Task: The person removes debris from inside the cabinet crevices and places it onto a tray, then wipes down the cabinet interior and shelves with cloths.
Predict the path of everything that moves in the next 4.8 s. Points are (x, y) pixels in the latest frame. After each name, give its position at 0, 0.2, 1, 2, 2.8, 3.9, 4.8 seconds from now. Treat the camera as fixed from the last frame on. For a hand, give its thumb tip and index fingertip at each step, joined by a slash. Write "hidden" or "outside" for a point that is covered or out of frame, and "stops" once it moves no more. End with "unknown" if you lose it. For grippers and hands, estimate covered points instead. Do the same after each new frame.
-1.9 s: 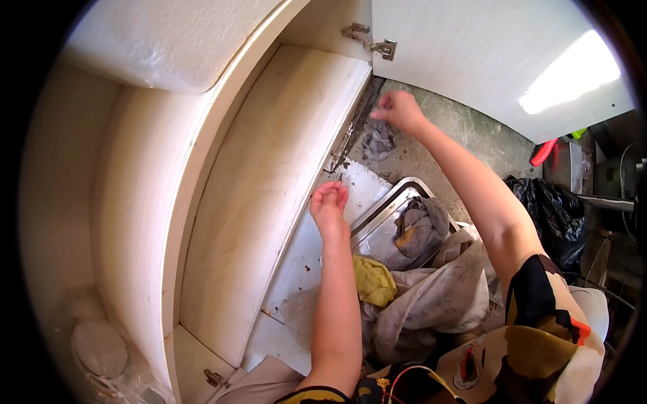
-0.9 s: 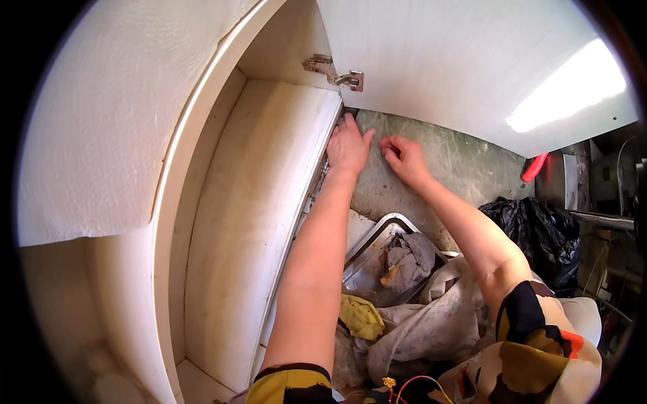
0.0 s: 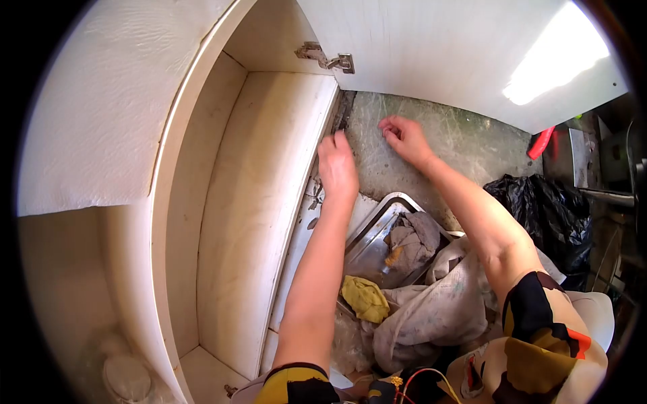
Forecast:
small grey rag: (339, 133) (338, 131) (337, 124) hidden hidden (349, 174) (337, 166)
left hand: (342, 152)/(341, 140) (360, 111)/(353, 98) (347, 142)/(342, 131) (334, 158)/(341, 139) (323, 205)/(327, 185) (349, 217)/(350, 199) (334, 213)/(333, 206)
right hand: (386, 132)/(382, 127) (387, 132)/(382, 126) (395, 138)/(388, 131) (394, 138)/(387, 131) (395, 141)/(386, 132) (351, 145)/(350, 141) (334, 164)/(338, 164)

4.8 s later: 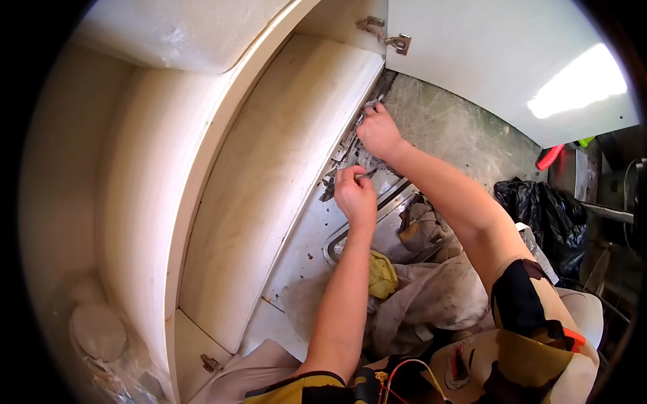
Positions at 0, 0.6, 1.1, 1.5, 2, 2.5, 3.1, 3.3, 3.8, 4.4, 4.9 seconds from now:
small grey rag: (368, 136) (344, 161) (368, 137) (352, 169) (366, 133) (368, 137) (365, 148) (376, 142) (365, 170) (352, 154) (351, 161)
left hand: (360, 179)/(361, 172) (349, 183)/(350, 181) (384, 184)/(380, 169) (366, 192)/(363, 182) (382, 166)/(378, 152) (381, 162)/(378, 149) (384, 172)/(382, 160) (382, 180)/(383, 170) (377, 195)/(382, 191) (339, 196)/(341, 190) (340, 202)/(342, 195)
right hand: (366, 134)/(369, 135) (350, 178)/(352, 176) (374, 122)/(372, 119) (361, 165)/(358, 163) (364, 116)/(368, 111) (367, 115)/(369, 105) (366, 144)/(361, 142) (380, 119)/(376, 116) (359, 158)/(351, 152) (359, 152)/(352, 147) (354, 159)/(348, 152)

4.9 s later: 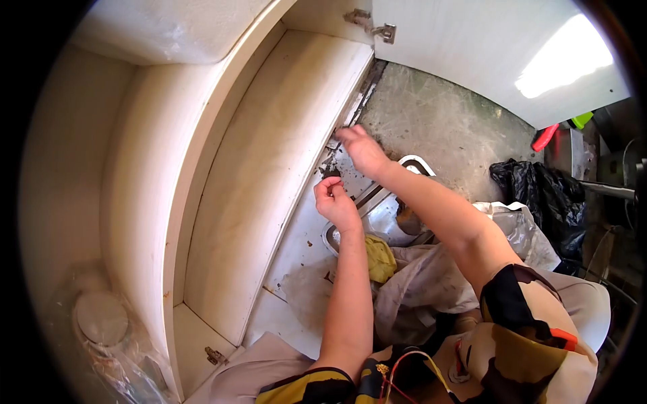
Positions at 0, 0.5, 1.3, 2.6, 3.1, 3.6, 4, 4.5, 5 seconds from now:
small grey rag: (345, 147) (367, 138) (347, 175) (333, 178) (329, 166) (338, 170) (326, 184) (314, 204) (337, 192)
left hand: (335, 187)/(337, 180) (316, 208)/(318, 202) (344, 187)/(338, 179) (322, 201)/(317, 198) (335, 178)/(314, 162) (338, 181)/(338, 166) (330, 189)/(333, 179) (316, 213)/(308, 204) (339, 198)/(326, 181)
right hand: (348, 146)/(342, 139) (368, 119)/(367, 115) (340, 158)/(334, 151) (350, 174)/(350, 168) (342, 170)/(332, 153) (352, 170)/(341, 165) (369, 139)/(365, 136) (360, 171)/(353, 171) (370, 163)/(360, 161)

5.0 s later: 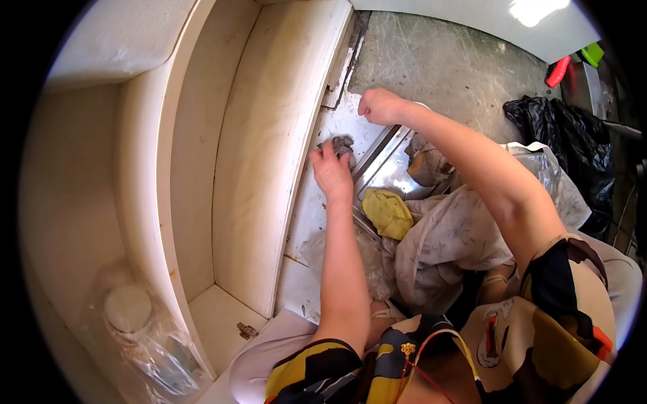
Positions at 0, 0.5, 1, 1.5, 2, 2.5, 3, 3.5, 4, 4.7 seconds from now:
small grey rag: (342, 149) (354, 138) (324, 141) (341, 131) (341, 134) (317, 200) (341, 136) (353, 145) (328, 179) (337, 103)
left hand: (345, 155)/(329, 140) (352, 145)/(350, 136) (326, 147)/(316, 142) (341, 138)/(338, 125) (337, 138)/(336, 131) (316, 199)/(310, 194) (337, 141)/(334, 132) (350, 159)/(360, 154) (321, 185)/(327, 170) (338, 90)/(334, 83)
right hand: (371, 115)/(361, 115) (370, 105)/(358, 103) (381, 96)/(377, 96) (376, 98)/(367, 97) (381, 90)/(380, 90) (375, 95)/(367, 93) (383, 92)/(376, 88) (372, 89)/(366, 85) (375, 86)/(367, 82) (341, 44)/(346, 57)

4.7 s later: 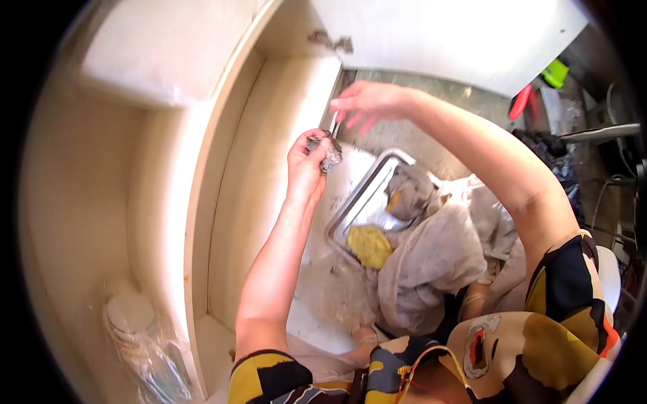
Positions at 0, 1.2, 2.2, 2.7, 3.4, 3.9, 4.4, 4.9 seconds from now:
left hand: (328, 142)/(324, 135) (356, 54)/(350, 17) (308, 23)/(389, 14) (350, 66)/(376, 72) (410, 205)/(403, 199) (410, 210)/(401, 206) (223, 267)/(261, 247) outside

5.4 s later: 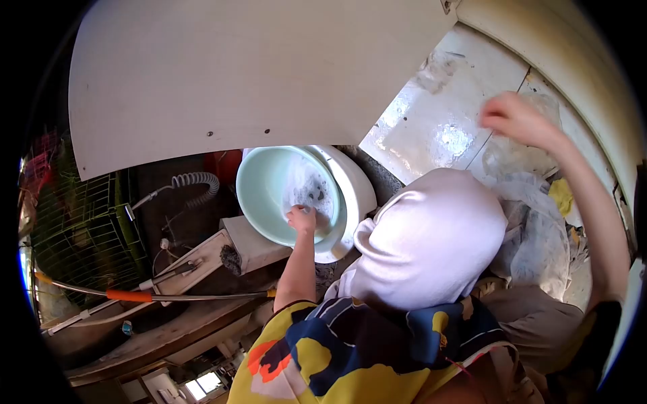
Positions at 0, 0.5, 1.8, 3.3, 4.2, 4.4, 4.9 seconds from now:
stained white wipe: (436, 72) (436, 72) (436, 72) (440, 69) (550, 56) (552, 52) (606, 87)
left hand: (303, 207)/(297, 207) (314, 202)/(315, 197) (326, 177)/(328, 172) (432, 90)/(428, 76) (563, 41)/(553, 31) (548, 52)/(543, 32) (609, 111)/(611, 90)
right hand: (485, 123)/(491, 128) (346, 186)/(339, 184) (328, 185)/(322, 185) (589, 205)/(589, 195) (586, 218)/(588, 213) (581, 219)/(586, 210) (577, 217)/(584, 206)

